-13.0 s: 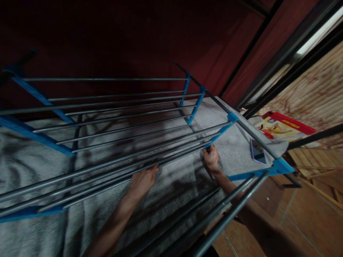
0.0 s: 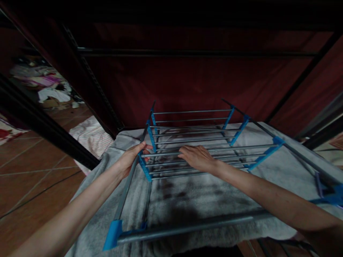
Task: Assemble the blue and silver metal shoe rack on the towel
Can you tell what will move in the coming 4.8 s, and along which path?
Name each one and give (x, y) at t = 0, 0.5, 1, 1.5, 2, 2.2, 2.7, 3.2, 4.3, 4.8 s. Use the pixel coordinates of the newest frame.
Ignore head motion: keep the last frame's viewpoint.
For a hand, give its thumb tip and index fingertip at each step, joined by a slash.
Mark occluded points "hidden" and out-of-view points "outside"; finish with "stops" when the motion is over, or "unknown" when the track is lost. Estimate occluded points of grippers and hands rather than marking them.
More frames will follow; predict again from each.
blue and silver metal shoe rack: (201, 157) (202, 157) (202, 157) (202, 157) (203, 157) (203, 157) (206, 159) (208, 159) (206, 157) (199, 156)
right hand: (179, 157)/(182, 157) (180, 157)/(183, 157) (180, 157)/(183, 157) (180, 157)/(184, 157) (181, 157)/(185, 158) (180, 157)/(185, 158) (187, 156)/(189, 152) (191, 157)/(195, 155) (270, 124)/(263, 124) (275, 137)/(268, 139)

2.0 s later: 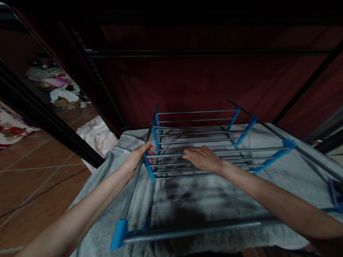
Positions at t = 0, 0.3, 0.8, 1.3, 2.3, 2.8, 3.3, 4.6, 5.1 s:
blue and silver metal shoe rack: (206, 158) (207, 158) (212, 160) (215, 160) (216, 158) (209, 157) (210, 158) (215, 156) (214, 156)
right hand: (184, 158)/(188, 159) (184, 158)/(188, 159) (191, 157)/(192, 153) (195, 158)/(198, 156) (279, 125)/(272, 125) (285, 140)/(277, 142) (283, 139)/(276, 142) (281, 138)/(274, 142) (280, 138)/(274, 142)

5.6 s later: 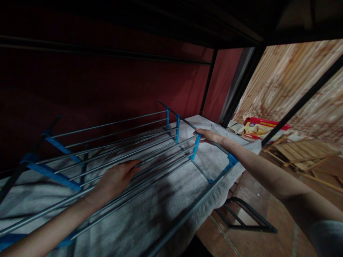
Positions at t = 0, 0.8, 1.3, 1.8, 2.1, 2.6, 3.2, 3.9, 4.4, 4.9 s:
blue and silver metal shoe rack: (147, 168) (147, 169) (146, 169) (137, 177) stops
left hand: (139, 167)/(141, 163) (140, 168)/(141, 164) (133, 168)/(135, 162) outside (9, 237)/(21, 220) (19, 224)/(12, 228) (20, 226)/(5, 236) (20, 225)/(2, 232) (18, 227)/(2, 235) (20, 214)/(12, 228)
right hand: (196, 130)/(193, 134) (195, 131)/(193, 135) (195, 133)/(193, 135) (196, 137)/(193, 136) (196, 137)/(194, 136) (196, 136)/(194, 136) (197, 136)/(194, 136) (197, 136)/(195, 136) (194, 142)/(190, 136) (189, 147)/(187, 145)

